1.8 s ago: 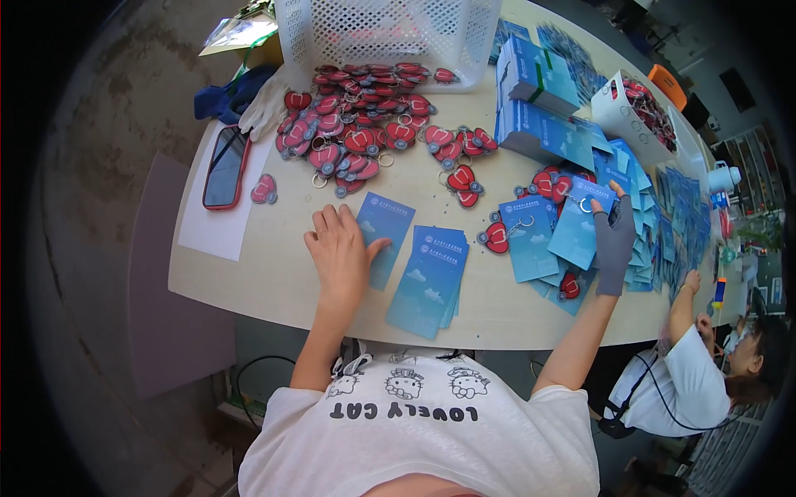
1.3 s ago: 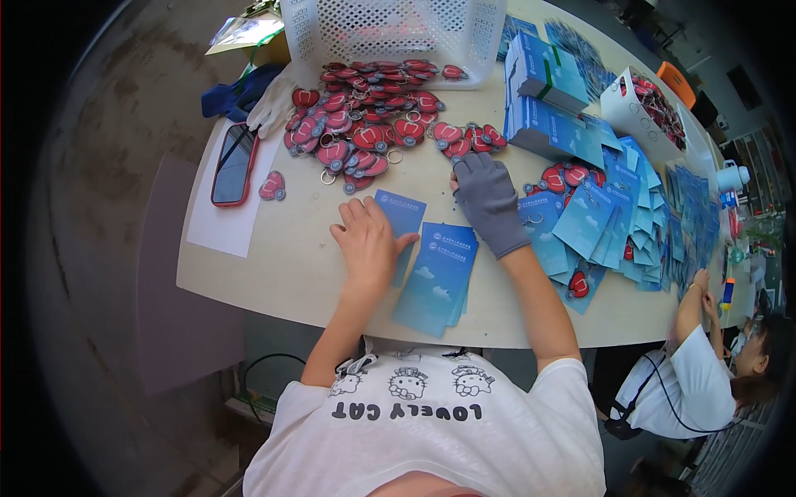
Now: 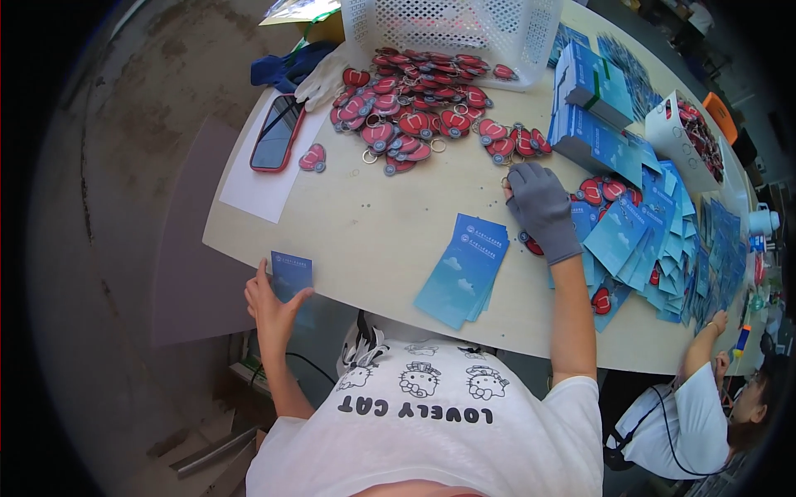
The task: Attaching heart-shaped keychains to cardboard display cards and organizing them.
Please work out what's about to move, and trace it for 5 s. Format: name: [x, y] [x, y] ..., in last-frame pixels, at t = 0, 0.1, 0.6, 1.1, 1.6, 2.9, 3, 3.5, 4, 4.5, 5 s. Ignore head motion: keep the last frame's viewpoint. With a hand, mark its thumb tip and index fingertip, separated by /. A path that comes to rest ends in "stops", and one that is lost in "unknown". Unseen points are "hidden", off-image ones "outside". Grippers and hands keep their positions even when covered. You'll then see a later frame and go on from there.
blue display card: [292, 283] [289, 286] [384, 193] [483, 209] [488, 227] [603, 203] [612, 201] stops
red heart keychain: hidden hidden [474, 204] [485, 244] [476, 254] [609, 189] stops
blue display card: [458, 278] [458, 278] [458, 278] [458, 278] [458, 278] [464, 272] [457, 268] [420, 211] [414, 185] [470, 212] [476, 224]
red heart keychain: [528, 171] [528, 171] [528, 171] [528, 171] [528, 171] [528, 171] [528, 171] [504, 176] [487, 232] [469, 236] [468, 254]
left hand: [309, 295]/[258, 262] [302, 291]/[255, 262] [386, 194]/[377, 186] [487, 211]/[480, 183] [476, 226]/[477, 209] [460, 258]/[445, 228] [458, 250]/[442, 225] [424, 191]/[420, 189] [411, 185]/[403, 178] [466, 224]/[468, 212] [471, 221]/[467, 192]
right hand: [510, 189]/[515, 178] [509, 189]/[512, 179] [522, 204]/[527, 196] [499, 213]/[505, 209] [502, 229]/[543, 211] [625, 196]/[638, 184] [554, 195]/[560, 182] [506, 193]/[515, 183] [506, 247]/[513, 240] [484, 222]/[499, 212] [492, 226]/[517, 197]

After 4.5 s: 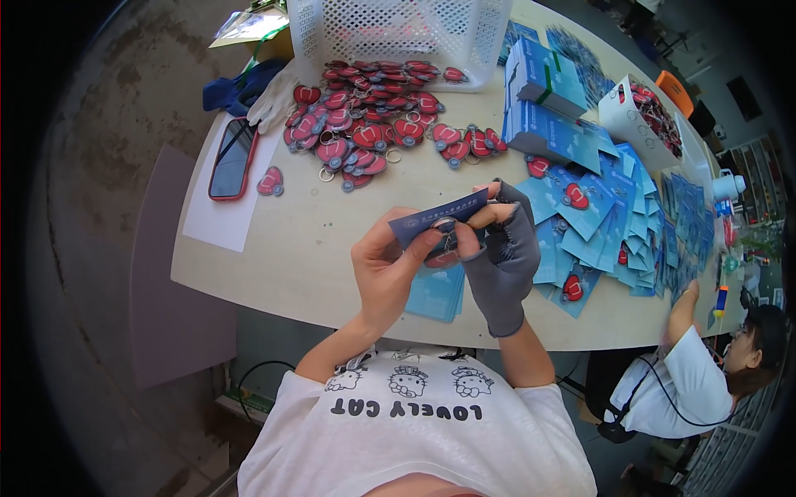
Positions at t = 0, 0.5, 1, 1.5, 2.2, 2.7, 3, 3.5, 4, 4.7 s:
blue display card: [438, 227] [444, 237] [610, 200] [606, 211] [606, 211] [606, 211] [606, 211] [606, 211] hidden hidden
red heart keychain: [443, 257] [442, 273] [592, 209] [588, 202] [588, 202] [588, 202] [588, 202] [588, 202] [588, 202] hidden
blue display card: [434, 293] [434, 293] [439, 271] [404, 252] [395, 249] [431, 222] [437, 230] [436, 238] [600, 216] [576, 197]
red heart keychain: hidden hidden hidden [434, 171] [448, 184] [437, 254] [443, 258] [439, 273] [607, 201] hidden
blue display card: hidden hidden hidden hidden [372, 218] [372, 218] [372, 218] [372, 218] [391, 242] [336, 306]
left hand: [433, 235]/[433, 223] [437, 231]/[430, 202] [439, 264]/[413, 235] [403, 239]/[399, 228] [389, 232]/[379, 221] [419, 226]/[418, 214] [431, 237]/[427, 217] [426, 230]/[420, 201] [400, 244]/[359, 211] [347, 314]/[299, 267]
right hand: [451, 231]/[464, 220] [458, 233]/[481, 202] [633, 201]/[643, 185] [455, 199]/[440, 173] [453, 166]/[458, 158] [448, 223]/[454, 215] [449, 230]/[463, 218] [451, 234]/[478, 193] [617, 200]/[636, 187] [407, 227]/[407, 204]

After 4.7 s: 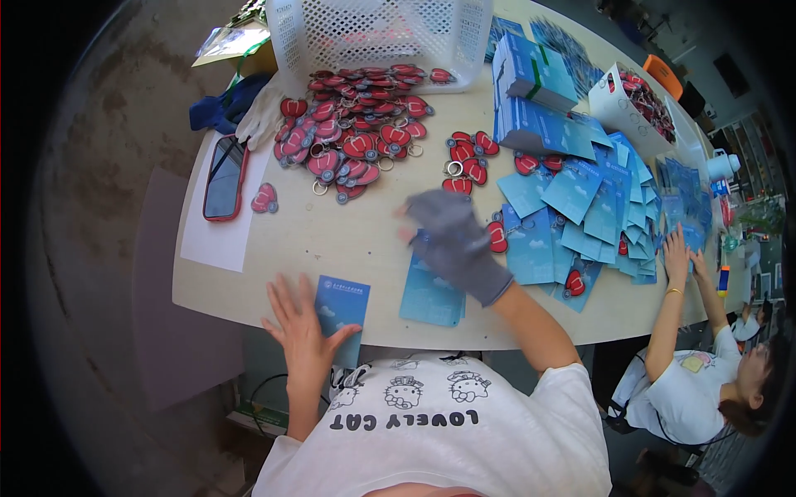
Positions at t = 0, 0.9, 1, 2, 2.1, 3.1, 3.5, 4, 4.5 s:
blue display card: [341, 318] [382, 218] [389, 208] [456, 231] [454, 234] [455, 265] [455, 269] [479, 269] [625, 206]
red heart keychain: [456, 188] [466, 201] [460, 204] [454, 259] [453, 265] [451, 299] [452, 305] [472, 302] [615, 198]
blue display card: [430, 293] [430, 293] [430, 293] [430, 293] [430, 293] hidden hidden hidden [444, 278]
left hand: [352, 326]/[300, 282] [357, 223]/[359, 210] [372, 211]/[373, 200] [442, 242]/[440, 223] [442, 243]/[440, 224] [455, 254]/[445, 218] [453, 255]/[444, 212] [464, 261]/[456, 217] [444, 283]/[410, 238]
right hand: [407, 235]/[405, 212] [482, 176]/[486, 172] [483, 180]/[487, 176] [464, 230]/[480, 223] [462, 232]/[477, 226] [469, 247]/[478, 204] [467, 251]/[472, 212] [491, 251]/[495, 222] [642, 190]/[659, 179]

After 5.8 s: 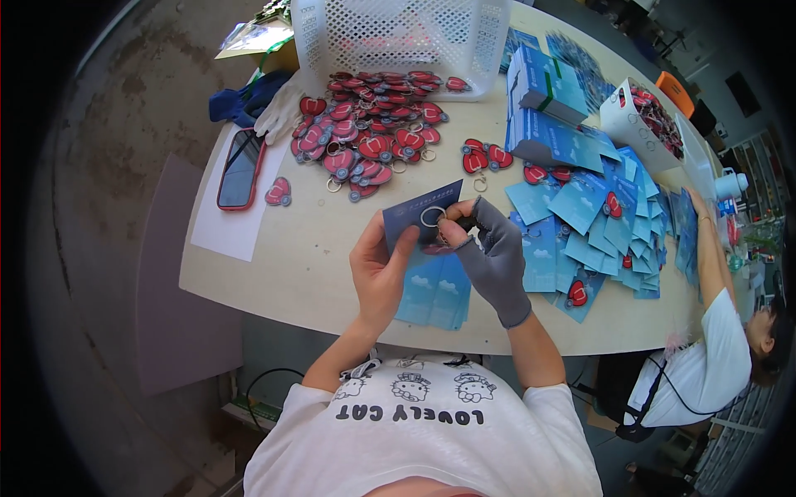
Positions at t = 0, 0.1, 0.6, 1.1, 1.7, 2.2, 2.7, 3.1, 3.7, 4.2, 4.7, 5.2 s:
blue display card: [420, 219] [424, 222] [429, 231] [439, 244] [552, 224] [609, 215] stops
red heart keychain: [438, 246] [435, 260] [429, 254] [439, 277] [600, 200] stops
blue display card: [419, 296] [419, 296] [419, 296] [419, 296] [427, 279] [351, 308] [282, 331] [361, 241] [458, 234] [466, 239] [469, 245] [464, 253]
red heart keychain: [474, 162] [474, 162] [474, 162] [474, 162] [474, 162] [474, 162] [474, 162] [475, 175] [464, 261] [460, 258] [457, 268] [457, 285]
left hand: [418, 231]/[412, 212] [424, 235]/[418, 216] [419, 235]/[417, 223] [432, 239]/[427, 216] [429, 279]/[396, 230] [367, 303]/[316, 250] [273, 312]/[227, 302] [334, 213]/[324, 204] [451, 228]/[444, 214] [454, 237]/[446, 219] [454, 238]/[456, 214] [455, 247]/[455, 220]
right hand: [442, 227]/[443, 222] [442, 229]/[442, 224] [442, 223]/[466, 198] [462, 232]/[468, 210] [576, 187]/[590, 170] [483, 197]/[488, 188] [479, 197]/[485, 190] [483, 197]/[494, 185] [468, 231]/[477, 222] [469, 230]/[488, 210] [477, 228]/[478, 223] [476, 235]/[471, 201]

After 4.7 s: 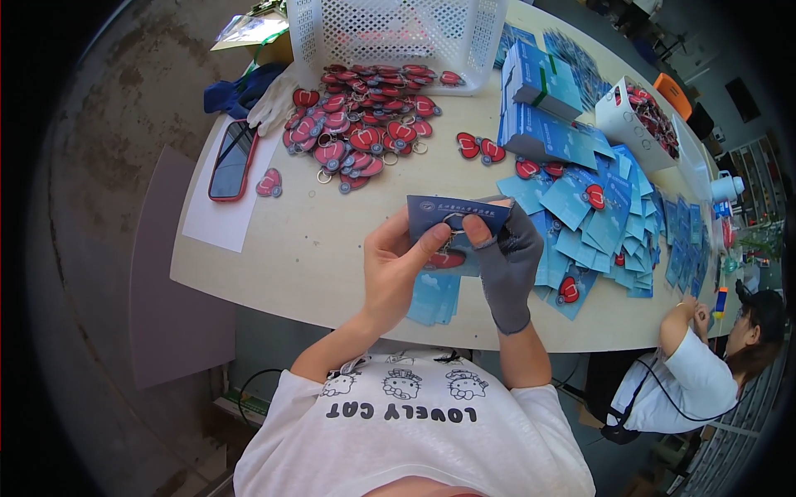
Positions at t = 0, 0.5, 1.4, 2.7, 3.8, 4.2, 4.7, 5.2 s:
blue display card: [455, 234] [453, 243] [623, 216] [622, 235] stops
red heart keychain: [445, 258] [444, 276] [611, 223] [613, 238] stops
blue display card: [430, 299] [430, 299] [435, 268] [378, 237] [425, 214] [422, 225] [424, 228] [456, 236]
red heart keychain: [493, 152] [493, 152] [493, 152] [460, 169] [428, 263] [426, 254] [425, 256] [448, 272]
left hand: [444, 230]/[446, 206] [445, 238]/[446, 212] [433, 275]/[402, 227] [368, 217]/[372, 210] [411, 206]/[414, 195] [427, 219]/[428, 201] [423, 218]/[424, 200] [445, 244]/[432, 205]
right hand: [467, 220]/[468, 215] [466, 227]/[462, 193] [627, 186]/[649, 170] [465, 176]/[468, 168] [454, 231]/[461, 216] [446, 223]/[456, 214] [444, 211]/[472, 188] [480, 224]/[496, 196]

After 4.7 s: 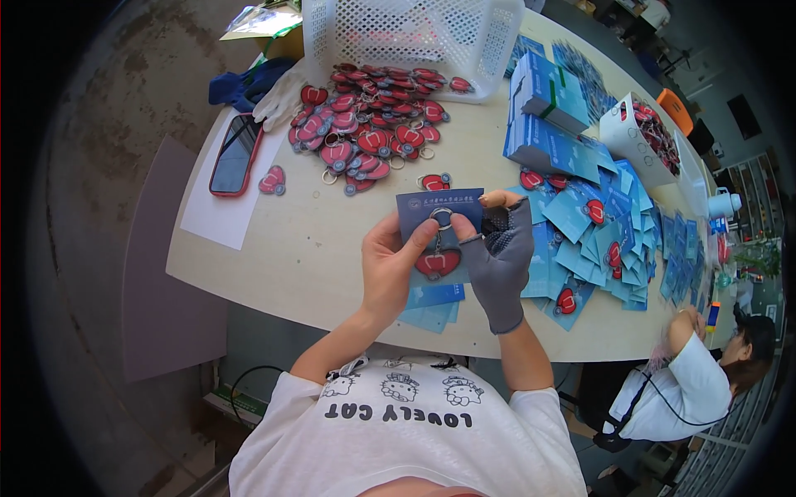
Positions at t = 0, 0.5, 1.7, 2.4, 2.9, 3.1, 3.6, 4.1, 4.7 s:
blue display card: [440, 236] [467, 245] [620, 225] stops
red heart keychain: [437, 263] [452, 280] [604, 196] stops
blue display card: [433, 296] hidden [404, 274] [369, 212] [385, 193] [434, 216] [439, 218] [443, 228] [453, 239]
red heart keychain: [435, 183] [435, 183] [478, 167] [481, 183] [478, 230] [455, 251] [446, 247] [446, 259] [450, 270]
left hand: [432, 225]/[434, 207] [451, 252]/[440, 212] [383, 288]/[368, 249] [371, 234]/[363, 208] [386, 206]/[373, 176] [425, 221]/[422, 191] [434, 229]/[436, 213] [432, 224]/[437, 216] [436, 225]/[444, 211]
right hand: [454, 219]/[482, 197] [486, 233]/[504, 206] [483, 183]/[477, 168] [478, 204]/[476, 194] [469, 218]/[462, 199] [452, 226]/[453, 212] [454, 220]/[460, 211] [456, 217]/[472, 205] [471, 221]/[474, 220]

